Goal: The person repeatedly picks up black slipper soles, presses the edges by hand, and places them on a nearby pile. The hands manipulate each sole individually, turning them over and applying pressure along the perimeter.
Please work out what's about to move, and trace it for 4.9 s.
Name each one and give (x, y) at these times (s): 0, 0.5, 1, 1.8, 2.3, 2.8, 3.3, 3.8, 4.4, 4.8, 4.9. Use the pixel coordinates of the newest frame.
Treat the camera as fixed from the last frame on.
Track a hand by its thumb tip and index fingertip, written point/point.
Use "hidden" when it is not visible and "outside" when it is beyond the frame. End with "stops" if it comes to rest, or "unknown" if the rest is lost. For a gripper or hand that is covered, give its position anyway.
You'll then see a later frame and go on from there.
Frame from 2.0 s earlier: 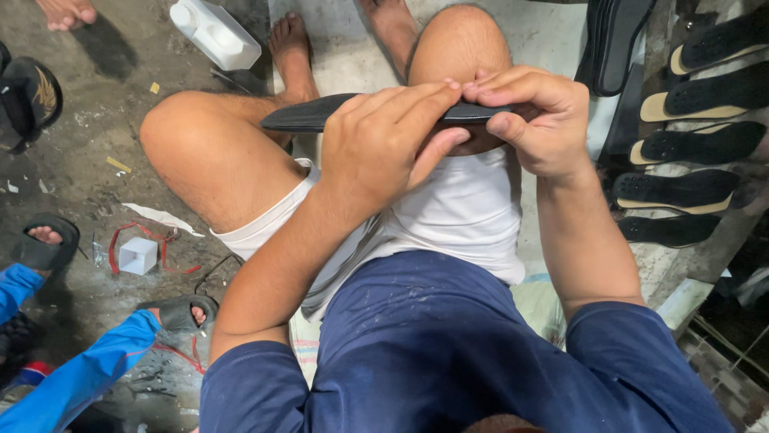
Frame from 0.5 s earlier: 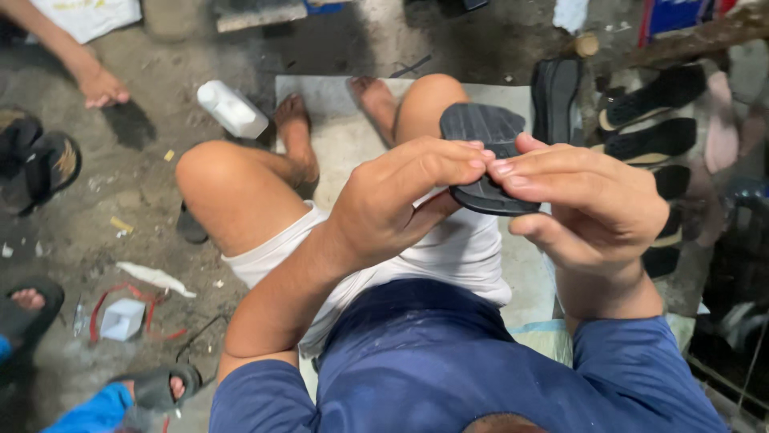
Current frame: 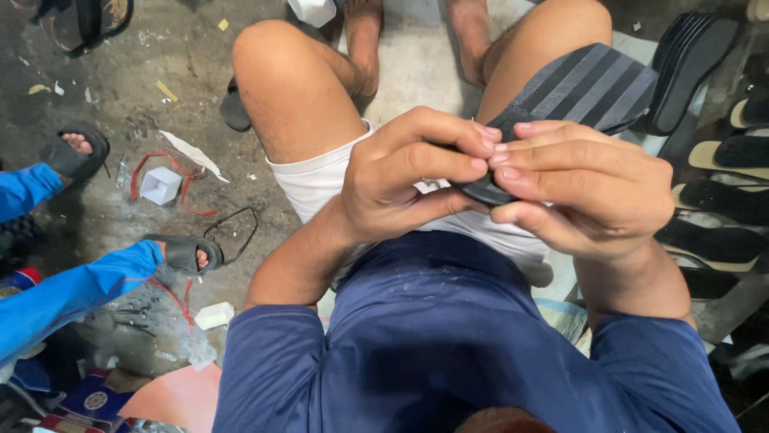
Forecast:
black slipper sole: (555, 120) (550, 136) (548, 132) (532, 121) (521, 130) (514, 125) (493, 133) (485, 130) (472, 131) stops
left hand: (483, 205)/(480, 165) (474, 209)/(459, 168) (489, 186)/(473, 163) (485, 166)/(489, 142) (467, 175)/(464, 146) (492, 165)/(501, 136) (499, 159)/(508, 130) (497, 164)/(524, 132) (518, 164)/(526, 135) stops
right hand: (485, 213)/(504, 171) (486, 195)/(502, 160) (497, 167)/(509, 145) (496, 155)/(505, 140) (520, 153)/(536, 128) (503, 155)/(516, 141) (526, 162)/(541, 141) (522, 158)/(544, 140) (527, 161)/(548, 145) (589, 157)/(602, 146) (560, 165)/(582, 158)

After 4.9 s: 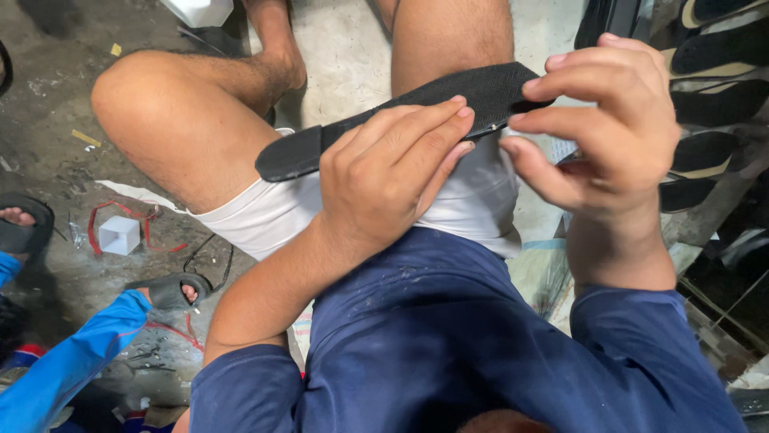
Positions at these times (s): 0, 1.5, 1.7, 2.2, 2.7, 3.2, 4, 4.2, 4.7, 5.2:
black slipper sole: (402, 118) (405, 135) (403, 131) (398, 131) (405, 135) (398, 144) (601, 121) (531, 158) (477, 136) (468, 130)
left hand: (465, 147)/(466, 111) (455, 154)/(464, 127) (476, 154)/(474, 124) (472, 160)/(468, 127) (472, 156)/(470, 139) (475, 159)/(472, 135) (594, 244)/(662, 222) (507, 230)/(516, 199) (433, 209)/(418, 187) (408, 199)/(394, 187)
right hand: (509, 133)/(531, 122) (501, 133)/(517, 103) (488, 137)/(509, 112) (482, 150)/(501, 118) (493, 149)/(503, 121) (502, 150)/(499, 124) (612, 258)/(673, 208) (535, 231)/(564, 172) (449, 227)/(466, 192) (448, 199)/(457, 161)

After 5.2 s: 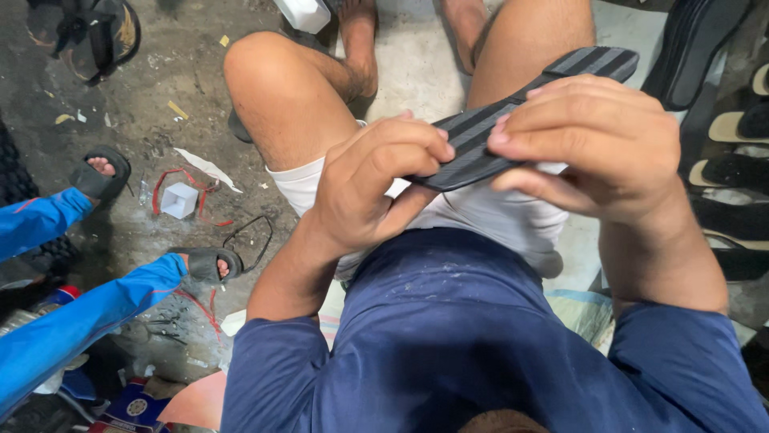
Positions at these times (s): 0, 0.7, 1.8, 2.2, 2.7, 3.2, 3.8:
black slipper sole: (517, 115) (531, 109) (529, 117) (520, 124) (506, 125) (486, 120) (482, 123)
left hand: (448, 179)/(441, 159) (490, 193)/(472, 166) (484, 155)/(492, 130) (498, 151)/(508, 122) (487, 155)/(494, 127) (497, 144)/(506, 115) (506, 148)/(511, 113)
right hand: (487, 182)/(501, 144) (488, 177)/(499, 156) (508, 145)/(522, 126) (523, 138)/(529, 128) (543, 149)/(550, 125) (527, 142)/(542, 122) (537, 142)/(553, 104)

